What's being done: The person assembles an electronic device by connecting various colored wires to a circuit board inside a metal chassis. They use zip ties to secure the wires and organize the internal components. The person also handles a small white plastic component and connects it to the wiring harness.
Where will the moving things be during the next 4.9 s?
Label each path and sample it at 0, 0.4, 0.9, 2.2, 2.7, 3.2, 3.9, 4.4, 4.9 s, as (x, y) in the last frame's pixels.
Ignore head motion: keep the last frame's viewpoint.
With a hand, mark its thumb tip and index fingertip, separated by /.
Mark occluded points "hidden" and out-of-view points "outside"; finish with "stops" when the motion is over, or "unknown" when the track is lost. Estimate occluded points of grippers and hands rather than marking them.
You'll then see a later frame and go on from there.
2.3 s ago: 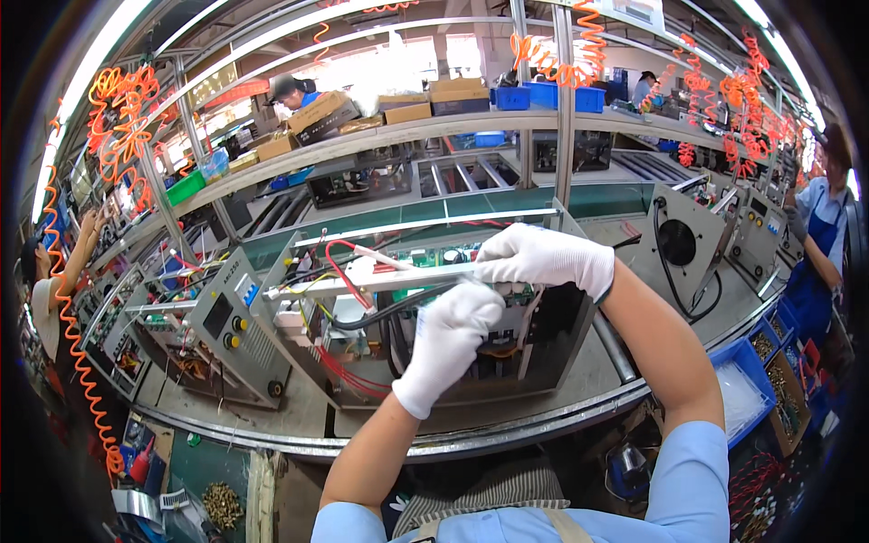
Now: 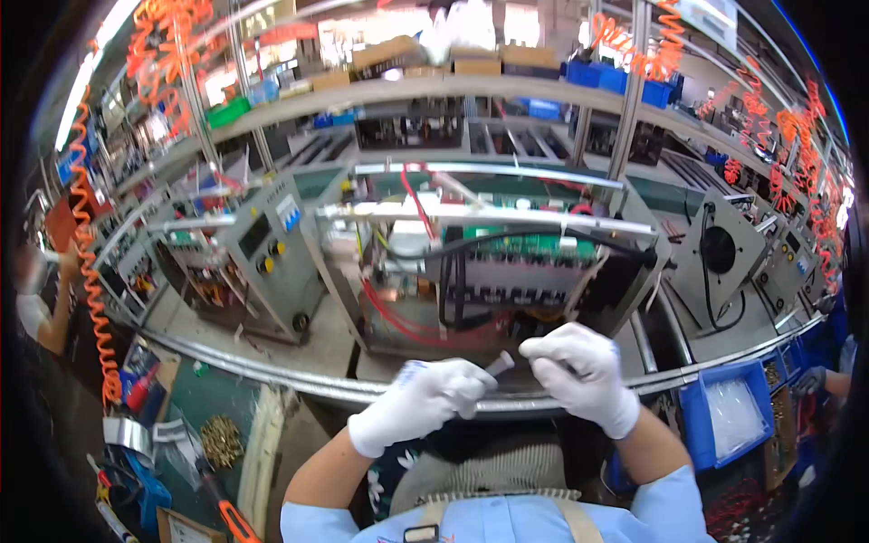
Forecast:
bunch of white zip ties: (494, 368) (385, 151) (367, 172) hidden hidden hidden hidden (402, 267) hidden
white zip tie: hidden (455, 175) (435, 202) (449, 228) (458, 210) (462, 200) (476, 214) (485, 225) (475, 252)
red wire with white connector: (414, 198) (414, 198) (388, 191) (374, 210) stops
thick black cable: (475, 240) (475, 240) (442, 248) (470, 231) (483, 220) (497, 220) (489, 221) (461, 227) (431, 234)
left hand: (471, 396)/(487, 389) (406, 166)/(419, 182) (357, 197)/(357, 205) (477, 245)/(480, 250) (464, 220)/(475, 226) (474, 213)/(481, 231) (468, 207)/(464, 213) (477, 259)/(479, 262) (497, 372)/(506, 382)
right hand: (543, 354)/(535, 342) (469, 199)/(451, 180) (460, 252)/(452, 210) (492, 236)/(467, 208) (486, 239)/(464, 203) (486, 239)/(457, 201) (487, 242)/(466, 214) (489, 235)/(465, 192) (474, 354)/(464, 343)

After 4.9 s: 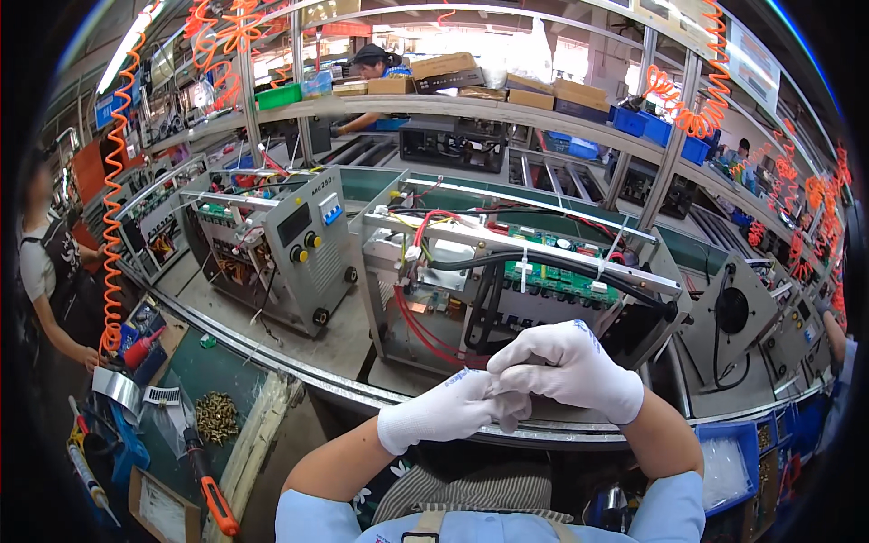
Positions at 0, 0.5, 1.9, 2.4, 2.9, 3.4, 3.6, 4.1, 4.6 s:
bunch of white zip ties: hidden hidden (388, 179) (388, 184) hidden hidden hidden hidden (455, 320)
white zip tie: hidden (481, 361) (450, 224) hidden hidden hidden hidden hidden hidden
red wire with white connector: (424, 225) (424, 225) (418, 204) (412, 211) (406, 192) (399, 209) (412, 211) (410, 225) (410, 225)
thick black cable: (492, 258) (492, 258) (492, 258) (472, 275) (480, 264) (476, 238) (479, 236) hidden hidden
left hand: (519, 399)/(524, 410) (458, 371)/(471, 371) (384, 185)/(382, 197) (381, 184)/(371, 197) (398, 258)/(404, 250) (423, 251)/(434, 242) (427, 246)/(436, 237) (431, 277)/(431, 267) (447, 245)/(454, 247)
right hand: (504, 378)/(496, 367) (497, 351)/(495, 338) (462, 233)/(466, 232) (456, 277)/(468, 236) (457, 248)/(470, 249) (445, 264)/(473, 241) (452, 255)/(470, 244) (455, 239)/(474, 239) (450, 235)/(462, 248)

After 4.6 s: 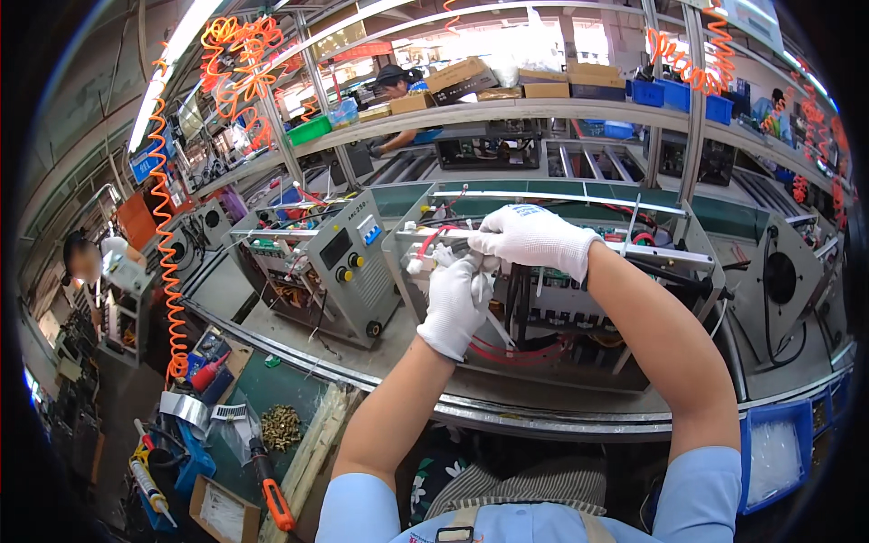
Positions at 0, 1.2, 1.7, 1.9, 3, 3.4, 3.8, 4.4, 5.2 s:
bunch of white zip ties: (492, 320) (428, 300) (429, 291) hidden hidden hidden (361, 268) (364, 261) hidden
white zip tie: hidden (469, 211) (462, 237) (460, 234) (463, 236) (458, 237) (461, 240) (458, 237) (465, 242)
red wire with white connector: (430, 240) (430, 203) (438, 195) (460, 196) stops
thick black cable: hidden hidden hidden hidden (468, 229) (490, 240) (480, 242) (487, 237) (509, 247)
left hand: (476, 251)/(483, 251) (451, 229)/(459, 219) (449, 219)/(456, 215) (452, 245)/(451, 219) (459, 210)/(463, 209) (443, 231)/(449, 234) (451, 263)/(441, 218) (444, 252)/(447, 219) (511, 453)/(522, 453)
right hand: (472, 241)/(489, 251) (475, 254)/(464, 238) (472, 254)/(469, 241) (473, 254)/(469, 237) (473, 248)/(466, 232) (478, 234)/(475, 232) (479, 238)/(473, 239) (473, 251)/(472, 238) (514, 437)/(512, 426)

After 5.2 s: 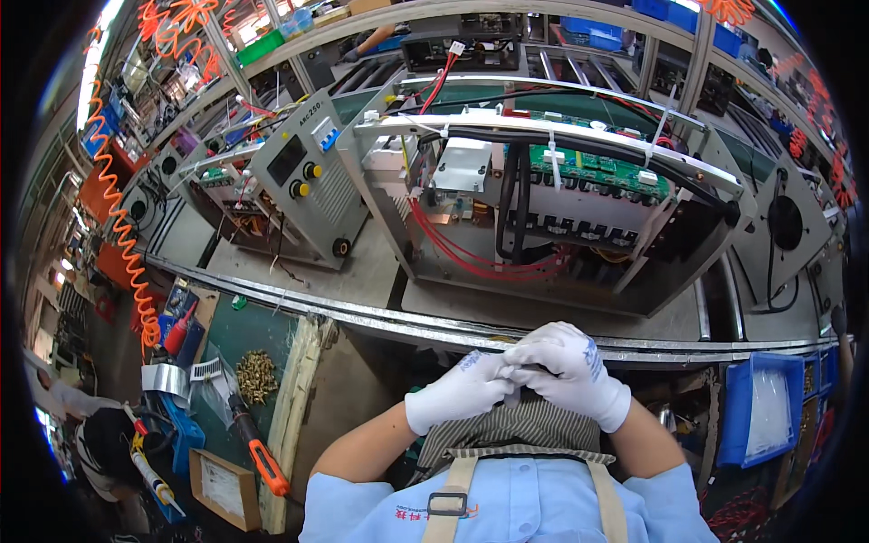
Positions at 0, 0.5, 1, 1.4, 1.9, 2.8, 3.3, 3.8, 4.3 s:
bunch of white zip ties: hidden hidden (432, 272) (478, 242) hidden hidden hidden hidden hidden
white zip tie: hidden (538, 335) (609, 194) (566, 184) (511, 175) (504, 176) (494, 183) hidden hidden
left hand: (508, 387)/(520, 386) (478, 326)/(488, 300) (445, 184)/(465, 180) (451, 141)/(464, 155) (494, 188)/(500, 173) (498, 186)/(493, 181) (478, 173)/(464, 165) (505, 189)/(508, 184) (522, 185)/(517, 168)
right hand: (514, 375)/(511, 361) (577, 327)/(576, 323) (634, 229)/(629, 219) (540, 180)/(543, 175) (521, 182)/(516, 175) (516, 191)/(512, 174) (490, 232)/(476, 218) (504, 229)/(500, 215) (495, 230)/(491, 204)

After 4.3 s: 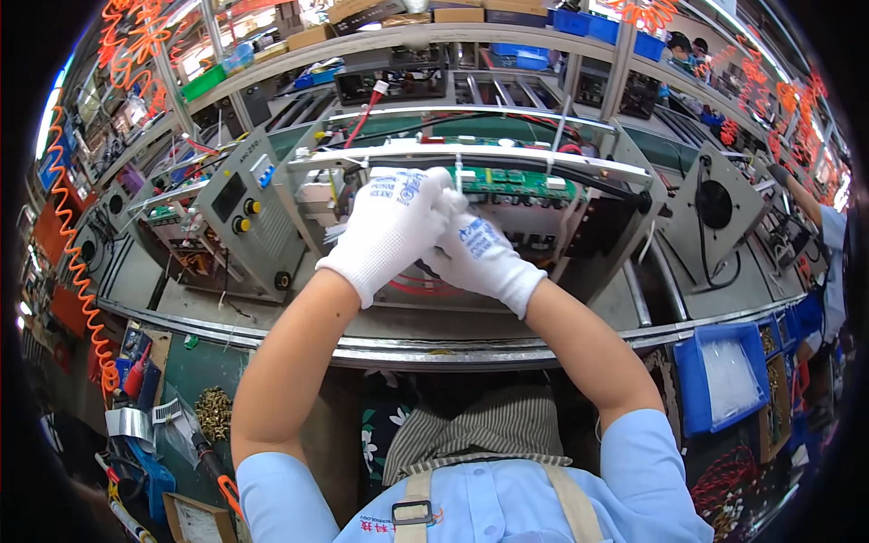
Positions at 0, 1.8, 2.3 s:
pair of long red wires: (418, 286) (384, 274) (390, 231)
left hand: (442, 204)/(437, 189) (355, 250)/(359, 256) (402, 257)/(402, 258)
right hand: (422, 248)/(417, 225) (401, 279)/(414, 254) (408, 258)/(410, 246)

